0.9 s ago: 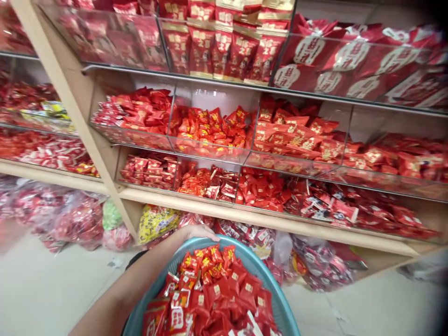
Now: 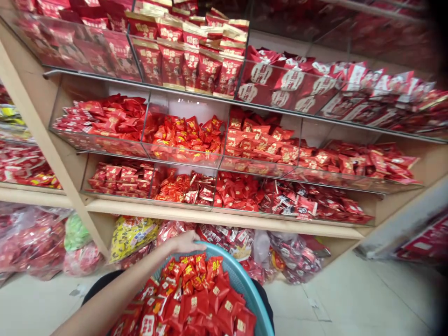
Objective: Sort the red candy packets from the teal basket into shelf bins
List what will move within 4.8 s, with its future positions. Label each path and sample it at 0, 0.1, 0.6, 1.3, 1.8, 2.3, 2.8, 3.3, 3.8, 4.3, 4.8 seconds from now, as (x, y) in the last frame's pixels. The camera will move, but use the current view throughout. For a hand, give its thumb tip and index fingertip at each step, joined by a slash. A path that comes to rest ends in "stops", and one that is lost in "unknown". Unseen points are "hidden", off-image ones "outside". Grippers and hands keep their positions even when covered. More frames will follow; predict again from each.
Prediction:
teal plastic basket: (193, 310) (201, 303) (199, 274) (194, 267) (200, 265) (200, 265) (200, 265) (200, 265) (200, 265) (200, 265) (206, 270)
red candy packet with gold emblem: hidden hidden hidden (220, 234) (203, 249) (210, 251) (211, 251) (225, 247) (237, 276) stops
left hand: (207, 251)/(196, 254) (204, 249)/(195, 253) (185, 243)/(192, 243) (200, 227)/(198, 236) (206, 243)/(201, 254) (204, 243)/(202, 250) (204, 240)/(198, 248) (202, 233)/(204, 233) (201, 234)/(202, 234) (189, 226)/(189, 227) (191, 232)/(192, 232)

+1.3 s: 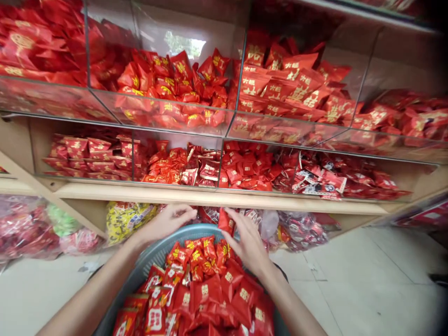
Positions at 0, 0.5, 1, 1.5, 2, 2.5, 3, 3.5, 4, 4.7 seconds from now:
teal plastic basket: (193, 299) (202, 290) (202, 290) (202, 290) (202, 290) (202, 290) (202, 290) (211, 280) (204, 283) (189, 293)
red candy packet with gold emblem: (226, 221) (206, 239) (214, 242) (215, 242) (233, 237) (247, 268) (246, 266) (246, 266) (246, 266) hidden
red candy packet with gold emblem: hidden hidden hidden hidden hidden hidden hidden hidden (250, 179) (202, 239)
left hand: (199, 216)/(198, 224) (209, 234)/(203, 245) (207, 234)/(204, 242) (206, 231)/(199, 241) (203, 223)/(205, 220) (201, 223)/(203, 221) (185, 212)/(187, 212) (189, 218)/(191, 217) (190, 219)/(191, 218) (198, 222)/(206, 224)
right hand: (226, 231)/(225, 208) (214, 251)/(213, 224) (225, 234)/(224, 241) (227, 233)/(227, 241) (246, 232)/(246, 239) (260, 262)/(257, 268) (265, 245)/(267, 252) (247, 178)/(254, 186) (255, 180)/(253, 185) (216, 238)/(221, 245)

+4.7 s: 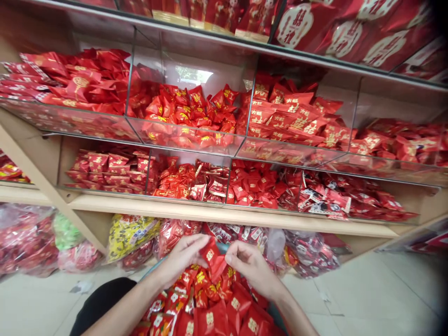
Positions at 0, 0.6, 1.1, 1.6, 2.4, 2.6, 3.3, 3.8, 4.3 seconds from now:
red candy packet with gold emblem: (212, 256) (212, 260) (212, 253) (215, 262) (231, 279) outside (228, 321) hidden hidden
left hand: (208, 237)/(215, 239) (211, 240)/(214, 247) (207, 234)/(211, 236) (217, 247)/(220, 253) (229, 294)/(222, 285) outside outside (251, 278)/(256, 283) (262, 276)/(267, 285)
right hand: (227, 255)/(231, 263) (227, 256)/(231, 268) (230, 253)/(232, 263) (218, 270)/(219, 249) (255, 238)/(250, 240) (262, 236)/(257, 238) (260, 237)/(256, 239) (259, 238)/(256, 241) (263, 237)/(260, 240)

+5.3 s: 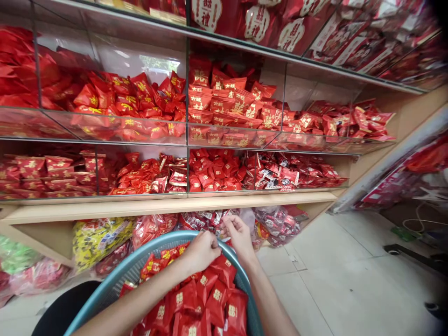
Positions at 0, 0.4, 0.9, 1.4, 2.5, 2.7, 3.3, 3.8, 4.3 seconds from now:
teal plastic basket: (168, 304) (178, 290) (168, 291) (160, 311) (161, 324) (164, 324) (148, 312) stops
red candy packet with gold emblem: hidden hidden hidden hidden (239, 271) (240, 273) (197, 268) (195, 269) (193, 275)
left hand: (218, 251)/(218, 258) (178, 229)/(174, 240) (164, 242)/(161, 252) (165, 243)/(162, 253) (166, 244)/(162, 253) (166, 245)/(162, 255) (187, 257)/(190, 262) (186, 257)/(184, 273) (180, 259)/(184, 270)
right hand: (224, 217)/(223, 221) (223, 218)/(222, 223) (203, 180)/(208, 174) (199, 185)/(208, 177) (243, 282)/(233, 264) (243, 286)/(234, 267) (202, 280)/(190, 253) (208, 260)/(207, 266) (211, 264)/(208, 273)

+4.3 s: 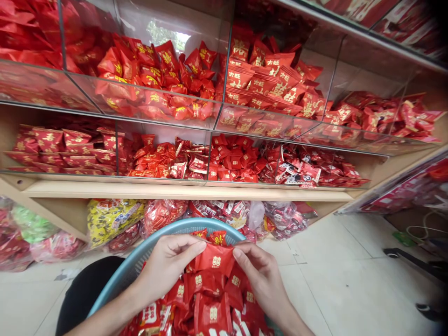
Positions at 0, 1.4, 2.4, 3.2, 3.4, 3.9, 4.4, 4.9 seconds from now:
teal plastic basket: (183, 297) (183, 297) (193, 272) (190, 277) (188, 278) (179, 314) stops
red candy packet with gold emblem: (215, 260) (221, 282) (216, 284) stops
red candy packet with gold emblem: hidden hidden hidden (233, 161) (235, 162) (224, 195) (205, 254) (205, 254)
left hand: (206, 245)/(209, 256) (215, 270)/(218, 270) (171, 225)/(172, 230) (170, 223)/(170, 231) (169, 223)/(169, 231) (178, 222)/(196, 232) (197, 240)/(205, 239) (197, 246)/(200, 236)
right hand: (236, 252)/(231, 260) (247, 266)/(244, 256) (231, 164)/(231, 166) (235, 162)/(235, 167) (240, 165)/(240, 171) (230, 248)/(225, 249) (231, 290)/(213, 273) (209, 266)/(209, 268)

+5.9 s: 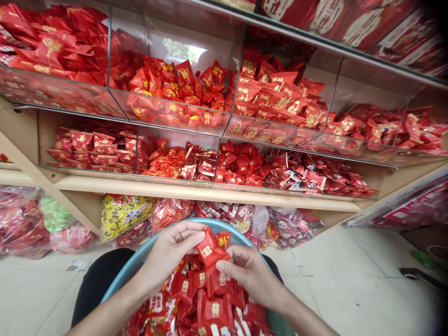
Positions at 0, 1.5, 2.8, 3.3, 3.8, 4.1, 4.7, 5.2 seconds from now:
teal plastic basket: (193, 297) (193, 297) (197, 264) (197, 263) (196, 263) (198, 265) (196, 271) (194, 278)
red candy packet with gold emblem: (209, 250) (220, 274) stops
red candy packet with gold emblem: hidden hidden hidden hidden hidden (247, 163) (233, 192) (202, 235)
left hand: (206, 232)/(206, 234) (192, 282)/(184, 301) (180, 217)/(179, 226) unknown
right hand: (218, 264)/(224, 277) (253, 251)/(254, 261) (251, 180)/(250, 182) unknown

